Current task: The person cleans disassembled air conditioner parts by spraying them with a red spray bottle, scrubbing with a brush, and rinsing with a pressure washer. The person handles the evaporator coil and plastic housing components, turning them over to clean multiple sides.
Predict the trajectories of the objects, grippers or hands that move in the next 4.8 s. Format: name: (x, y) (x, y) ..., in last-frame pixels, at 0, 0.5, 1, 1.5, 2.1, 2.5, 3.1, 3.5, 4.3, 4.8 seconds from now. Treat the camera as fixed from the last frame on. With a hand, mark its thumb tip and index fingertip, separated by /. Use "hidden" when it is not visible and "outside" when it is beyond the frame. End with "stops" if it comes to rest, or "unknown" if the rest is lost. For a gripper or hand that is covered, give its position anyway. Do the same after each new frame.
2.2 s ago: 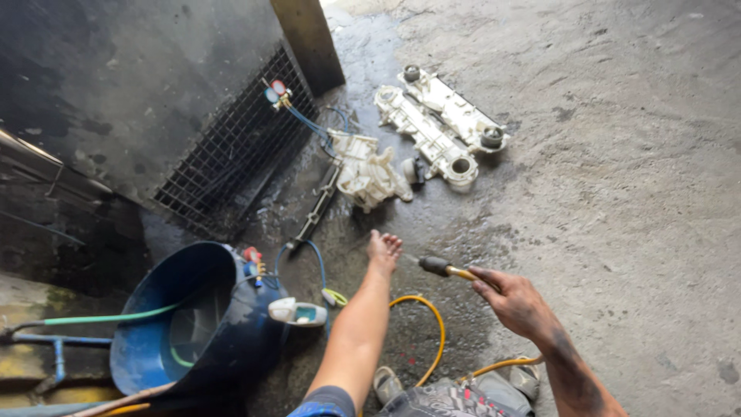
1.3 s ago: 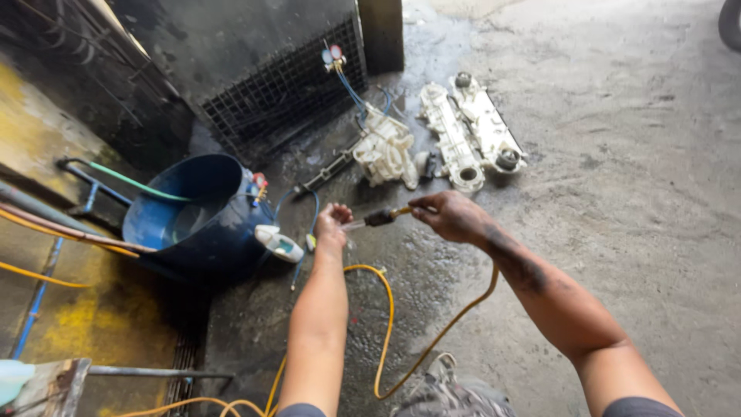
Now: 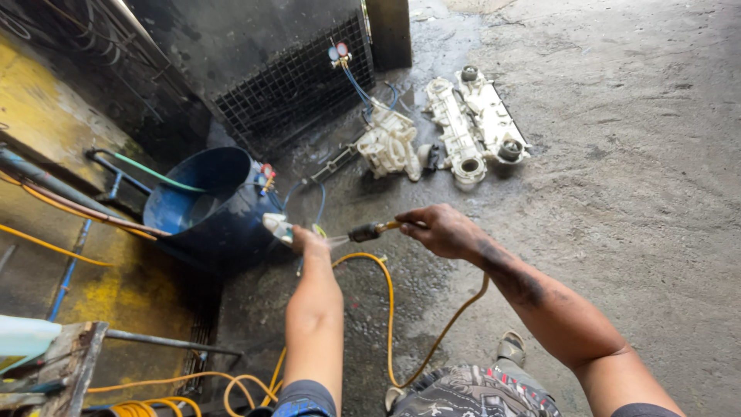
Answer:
black pressure washer nozzle with yellow hose: (370, 232) (361, 210) (353, 220) (346, 232) (357, 226) (353, 227) (345, 235) (343, 233) stops
left hand: (296, 218)/(304, 224) (277, 217)/(297, 211) (280, 221)/(298, 213) (316, 241)/(316, 232) (314, 243)/(314, 234) (309, 234)/(306, 231) (285, 244)/(290, 242) (284, 244)/(289, 242) (281, 241)/(289, 242) (272, 243)/(276, 244)
right hand: (403, 229)/(398, 219) (389, 208)/(386, 199) (379, 219)/(376, 210) (374, 227)/(370, 218) (382, 223)/(378, 215) (378, 226)/(376, 217) (370, 233)/(366, 224) (368, 231)/(365, 223) (361, 231)/(358, 223) (360, 227)/(359, 220)

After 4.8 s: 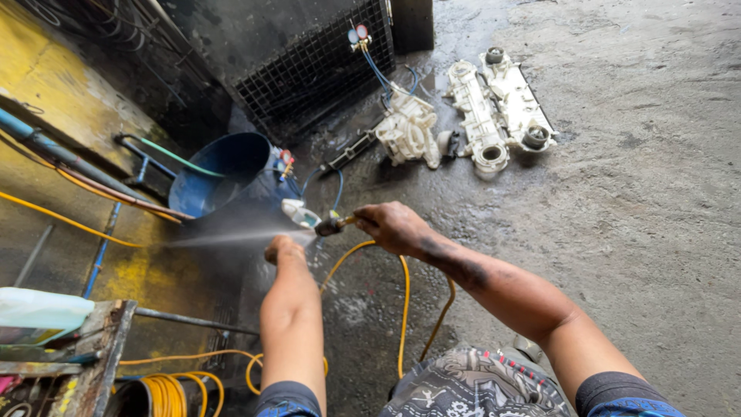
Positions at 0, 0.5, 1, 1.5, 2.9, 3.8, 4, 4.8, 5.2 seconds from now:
left hand: (276, 232)/(281, 233) (279, 225)/(284, 227) (279, 225)/(278, 233) (309, 253)/(307, 229) (270, 246)/(278, 240) (267, 229)/(276, 236) (267, 230)/(274, 235) (281, 232)/(286, 232) (283, 234)/(281, 235)

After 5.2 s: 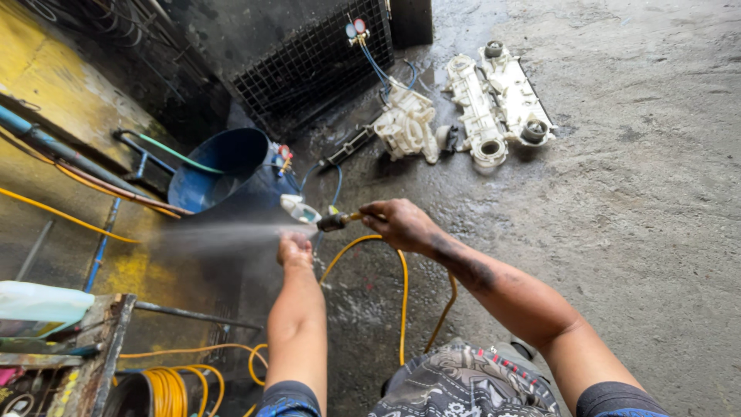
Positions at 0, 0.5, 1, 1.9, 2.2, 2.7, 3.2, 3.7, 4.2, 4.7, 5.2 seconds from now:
black pressure washer nozzle with yellow hose: (336, 221) (335, 228) (340, 229) (338, 227) (334, 237) (315, 275) (290, 269) (276, 276) (270, 318) (350, 278) (339, 262)
left hand: (290, 227)/(289, 229) (314, 239)/(313, 223) (323, 238)/(327, 221) (315, 234)/(311, 226) (292, 230)/(298, 237) (279, 246)/(288, 243) (267, 236)/(272, 247) (265, 263)/(278, 268) (259, 332)/(258, 320) (347, 288)/(343, 278) (337, 269)/(330, 263)
right hand: (364, 220)/(364, 211) (367, 227)/(363, 217) (367, 230)/(364, 220) (366, 228)/(365, 218) (363, 238)/(362, 227) (343, 278)/(342, 265) (319, 275)/(317, 261) (280, 289)/(279, 280) (291, 280)/(296, 288) (357, 232)/(352, 236) (336, 232)/(333, 235)

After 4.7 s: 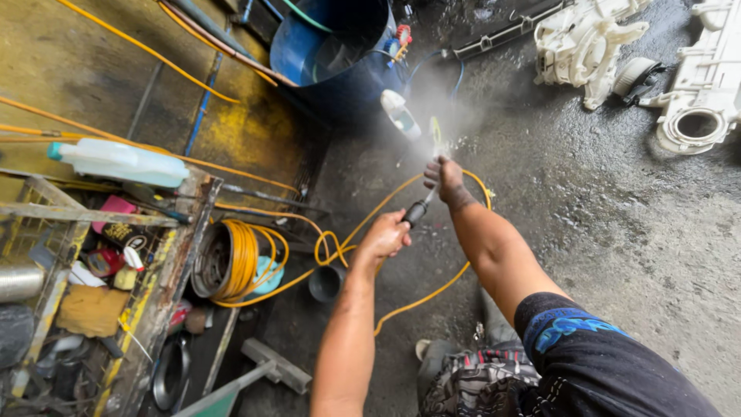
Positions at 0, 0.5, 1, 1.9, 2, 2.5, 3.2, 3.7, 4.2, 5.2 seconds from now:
black pressure washer nozzle with yellow hose: (413, 214) (405, 193) (394, 183) (388, 185) (389, 184) (388, 188) (387, 186) (384, 185) (397, 186) (393, 185)
left hand: (406, 225)/(407, 210) (400, 203)/(396, 190) (389, 194)/(383, 181) (386, 195)/(378, 183) (386, 195)/(379, 183) (384, 197)/(379, 184) (383, 195)/(377, 182) (382, 194)/(374, 182) (392, 196)/(390, 181) (387, 196)/(384, 180)
right hand: (440, 154)/(433, 157) (416, 146)/(413, 148) (405, 145)/(404, 146) (414, 120)/(402, 129) (408, 124)/(393, 131) (404, 125)/(388, 131) (404, 124)/(391, 130) (403, 128)/(390, 135) (417, 167)/(419, 152) (407, 161)/(398, 149)

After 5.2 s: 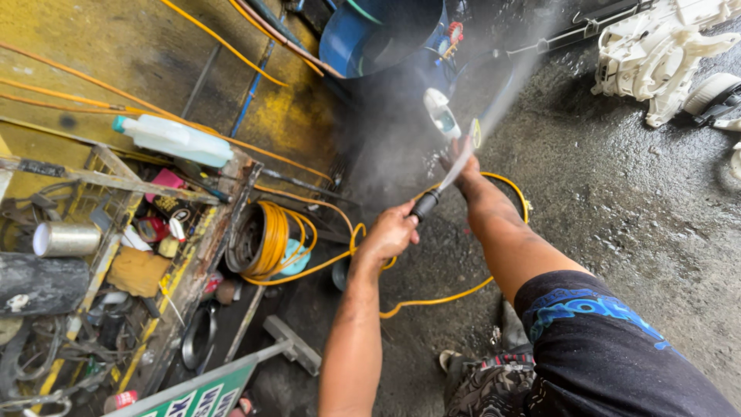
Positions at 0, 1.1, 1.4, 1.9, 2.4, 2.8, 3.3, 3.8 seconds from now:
black pressure washer nozzle with yellow hose: (423, 207) (428, 205) (421, 206) (414, 197) (405, 214) (398, 244) (419, 225) (423, 219)
left hand: (415, 220)/(415, 200) (421, 217)/(419, 200) (417, 215)/(415, 198) (411, 207)/(408, 191) (398, 226)/(399, 208) (379, 259)/(388, 237) (400, 236)/(408, 214) (405, 229)/(412, 208)
right hand: (447, 172)/(439, 158) (443, 138)/(430, 146) (447, 136)/(431, 142) (442, 137)/(427, 140) (443, 133)/(436, 135) (445, 157)/(457, 168) (459, 162)/(463, 164) (453, 162)/(456, 160)

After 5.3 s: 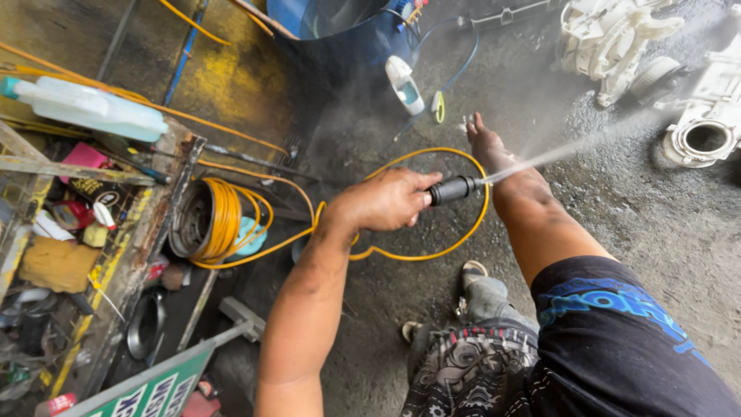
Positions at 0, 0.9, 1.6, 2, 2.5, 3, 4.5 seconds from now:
black pressure washer nozzle with yellow hose: (447, 191) (433, 175) (485, 135) (564, 187) (574, 138) (657, 82) (581, 1)
left hand: (426, 199)/(442, 175) (429, 180)/(426, 164) (489, 137)/(494, 125) (437, 92)/(461, 97) (415, 76)/(419, 92) (325, 132)/(326, 139) (585, 7)/(589, 16)
right hand: (485, 160)/(479, 147) (473, 137)/(459, 114) (488, 168)/(476, 177) (644, 229)/(636, 202) (681, 163)/(656, 124) (685, 82)/(687, 82) (586, 13)/(591, 5)

